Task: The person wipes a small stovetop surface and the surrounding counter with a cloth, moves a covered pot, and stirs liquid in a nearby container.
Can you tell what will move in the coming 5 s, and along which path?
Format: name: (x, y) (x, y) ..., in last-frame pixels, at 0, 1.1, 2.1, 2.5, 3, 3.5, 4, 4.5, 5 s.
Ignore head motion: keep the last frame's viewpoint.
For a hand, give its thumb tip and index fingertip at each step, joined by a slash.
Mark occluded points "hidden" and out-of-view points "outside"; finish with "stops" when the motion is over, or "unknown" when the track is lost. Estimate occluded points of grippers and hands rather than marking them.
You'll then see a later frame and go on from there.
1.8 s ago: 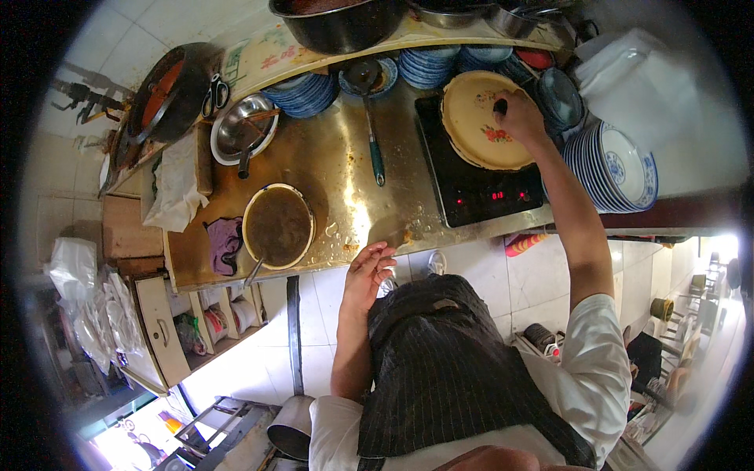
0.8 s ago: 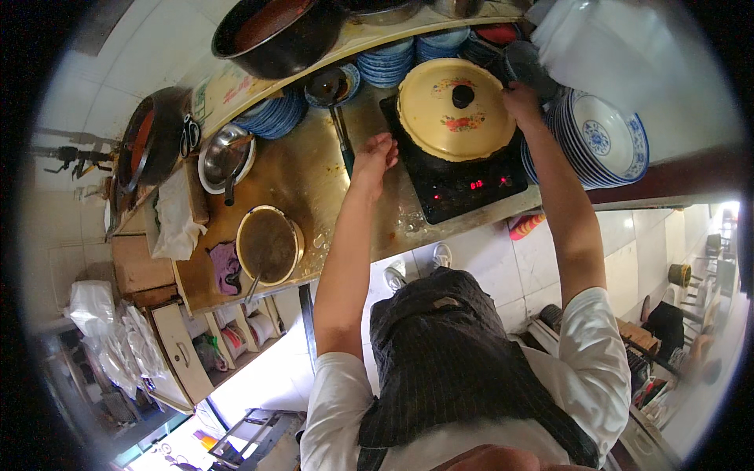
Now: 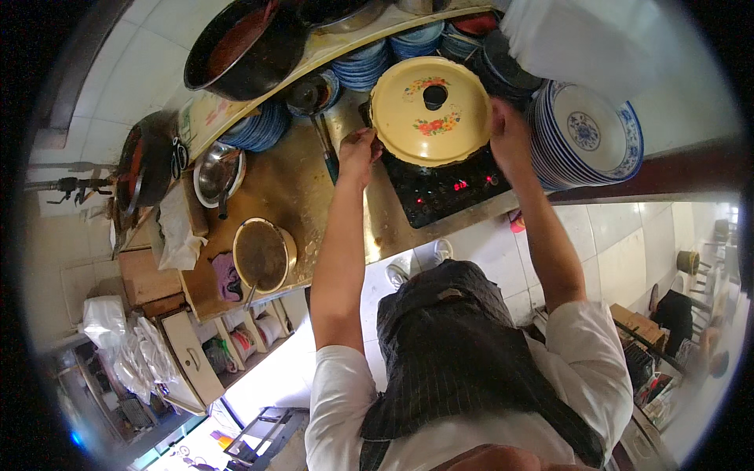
yellow enamel pot with floral lid: (431, 112) (437, 109) (418, 128) (376, 175) (347, 231) (351, 233) (352, 235) (345, 237) (345, 237)
purple cloth: (225, 277) (225, 277) (225, 277) (225, 277) (225, 277) (225, 277) (225, 277) (231, 264) (308, 277)
left hand: (372, 131)/(373, 131) (380, 126)/(382, 128) (365, 150)/(364, 153) (325, 206)/(327, 208) (312, 263)/(314, 266) (323, 267)/(323, 268) (323, 277)/(324, 275) (240, 268)/(235, 259) (328, 286)/(320, 277)
right hand: (497, 137)/(496, 118) (491, 93)/(493, 88) (472, 103)/(477, 95) (436, 133)/(438, 126) (397, 183)/(399, 174) (397, 191)/(400, 182) (402, 184)/(403, 177) (477, 274)/(478, 267) (484, 295)/(483, 289)

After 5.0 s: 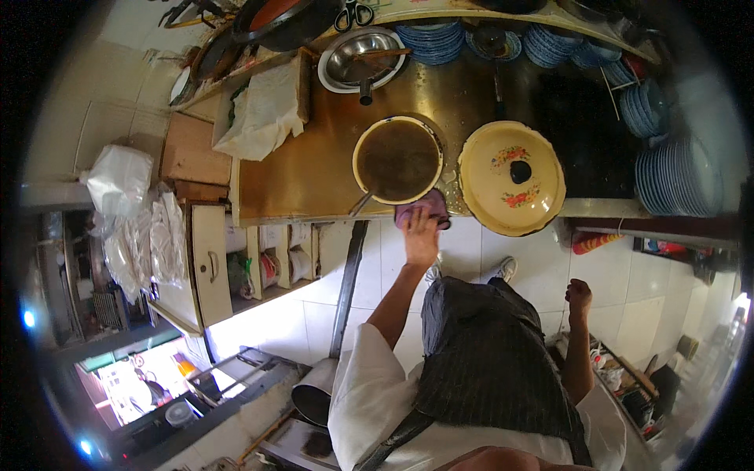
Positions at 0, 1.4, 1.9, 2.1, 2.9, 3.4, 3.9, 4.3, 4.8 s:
purple cloth: (422, 212) (583, 158) (617, 157) (615, 156) (600, 123) (609, 127) stops
pair of wooden chopsticks: (610, 94) (610, 94) (610, 94) (610, 94) (610, 94) (605, 79) (617, 90) (608, 82) (597, 76)
left hand: (440, 230)/(436, 216) (591, 173)/(587, 157) (634, 183)/(629, 165) (633, 182)/(629, 165) (612, 129)/(613, 119) (604, 90)/(598, 98) (601, 101)/(599, 96) (598, 87)/(593, 81) (603, 80)/(599, 73)
right hand: (572, 287)/(572, 281) (614, 306)/(612, 302) (601, 311)/(599, 307) (596, 313)/(594, 311) (598, 315)/(596, 313) (599, 311)/(596, 308) (601, 300)/(598, 296) (598, 325)/(596, 323) (580, 336)/(579, 335)

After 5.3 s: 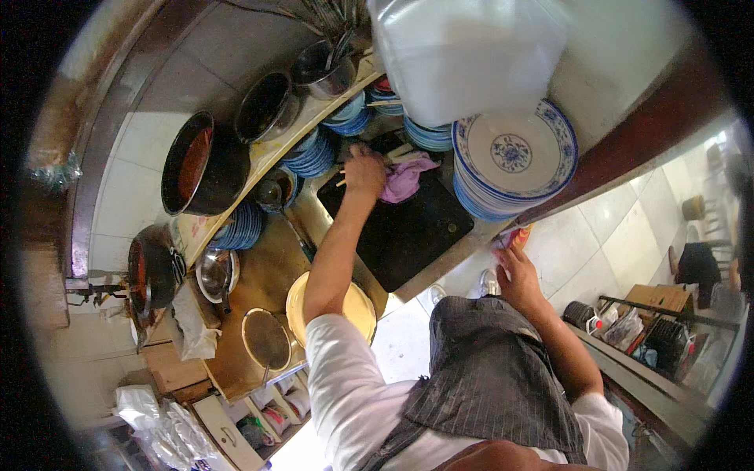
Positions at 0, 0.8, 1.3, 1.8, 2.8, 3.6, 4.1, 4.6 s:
purple cloth: (404, 178) (354, 164) (395, 143) (441, 197) (393, 246) (391, 179) (366, 224) (342, 188)
pair of wooden chopsticks: (377, 164) (519, 258) (529, 261) (519, 254) (529, 246) (520, 253) (539, 257) (545, 251)
left hand: (380, 167)/(376, 163) (368, 177)/(364, 162) (414, 164)/(402, 140) (453, 212)/(440, 187) (403, 259)/(382, 248) (432, 168)/(422, 146) (388, 234)/(368, 219) (352, 203)/(339, 188)
right hand: (502, 270)/(498, 252) (529, 281)/(525, 284) (531, 284)/(527, 286) (525, 278)/(520, 281) (533, 270)/(528, 272) (535, 275)/(530, 278) (541, 277)/(536, 280) (548, 275)/(542, 278)

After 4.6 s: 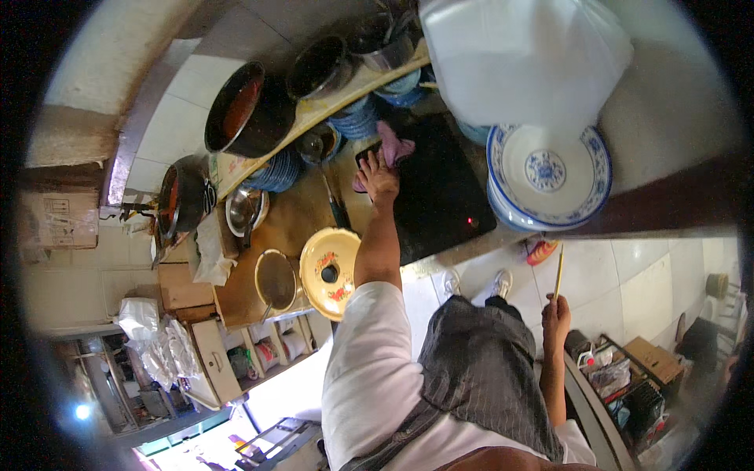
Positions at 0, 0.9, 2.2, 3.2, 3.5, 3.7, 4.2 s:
purple cloth: (386, 153) (423, 230) (453, 175) (438, 234) (400, 325) (376, 357) (351, 339)
pair of wooden chopsticks: (558, 274) (554, 270) (556, 270) (529, 270) (486, 263) (465, 239) (461, 230)
left hand: (392, 170)/(384, 152) (423, 229)/(411, 215) (477, 172)/(466, 147) (439, 263)/(434, 243) (407, 330)/(401, 318) (378, 349)/(373, 347) (344, 331)/(337, 328)
right hand: (553, 299)/(547, 299) (555, 294)/(550, 295) (558, 295)/(551, 296) (539, 293)/(535, 295) (502, 281)/(505, 275) (480, 250)/(487, 249) (473, 241)/(481, 240)

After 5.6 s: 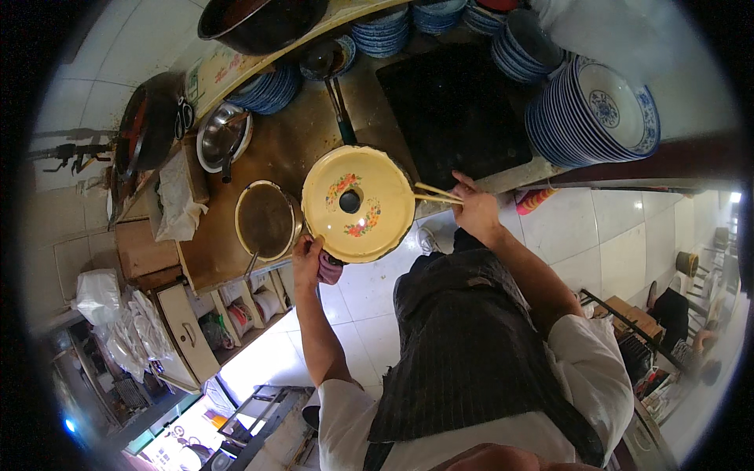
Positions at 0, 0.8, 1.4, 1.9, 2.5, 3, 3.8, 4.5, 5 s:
yellow enamel pot with floral lid: (358, 204) (357, 202) (360, 180) (409, 129) (443, 96) (452, 80) stops
purple cloth: (329, 268) (329, 265) (324, 251) (345, 193) (371, 146) (384, 128) (389, 122) (359, 174) (387, 170)
pair of wooden chopsticks: (438, 194) (411, 141) (430, 117) (488, 90) (513, 85) (518, 78) (513, 119) (545, 233) (551, 241)
left hand: (320, 237)/(317, 243) (316, 233)/(316, 244) (310, 214)/(308, 225) (342, 153)/(338, 159) (378, 108)/(372, 112) (389, 87)/(382, 95) (392, 80)/(389, 86) (358, 176)/(351, 166) (416, 182)/(406, 160)
right hand: (457, 199)/(457, 193) (404, 174)/(409, 168) (418, 153)/(422, 149) (467, 121)/(470, 119) (493, 102)/(495, 102) (503, 89)/(505, 88) (514, 138)/(520, 130) (533, 249)/(530, 249) (543, 254)/(541, 253)

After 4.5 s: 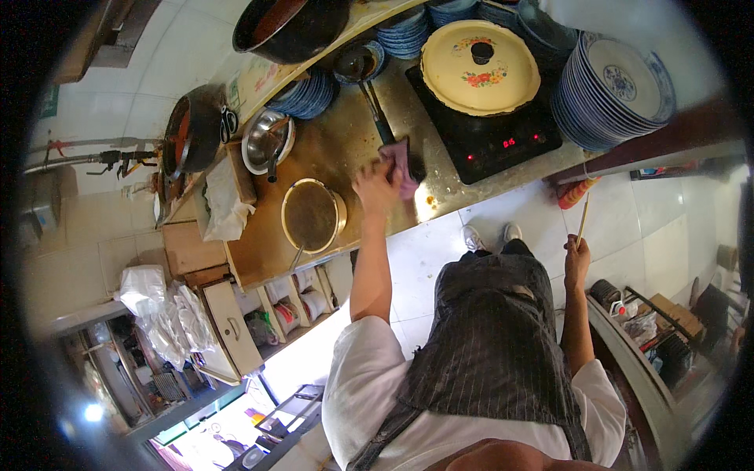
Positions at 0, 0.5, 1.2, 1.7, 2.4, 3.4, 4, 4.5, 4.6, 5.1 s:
purple cloth: (398, 168) (425, 164) (428, 179) (409, 192) (383, 209) (384, 186) (394, 211) (370, 240) (352, 254) (290, 199)
pair of wooden chopsticks: (583, 220) (590, 229) (583, 254) (592, 267) (548, 212) (521, 243) (496, 227) (494, 217) (482, 215) (431, 267)
left hand: (397, 170)/(390, 161) (453, 174)/(442, 154) (446, 190)/(443, 171) (546, 176)/(546, 162) (398, 215)/(380, 202) (403, 198)/(385, 182) (409, 214)/(401, 197) (365, 256)/(364, 242) (344, 264)/(343, 251) (302, 196)/(292, 184)
right hand: (572, 238)/(569, 238) (582, 243)/(581, 243) (570, 274)/(569, 270) (584, 284)/(583, 280) (547, 238)/(544, 235) (511, 268)/(512, 265) (494, 253)/(492, 250) (489, 245)/(487, 240) (477, 244)/(476, 240) (422, 286)/(425, 282)

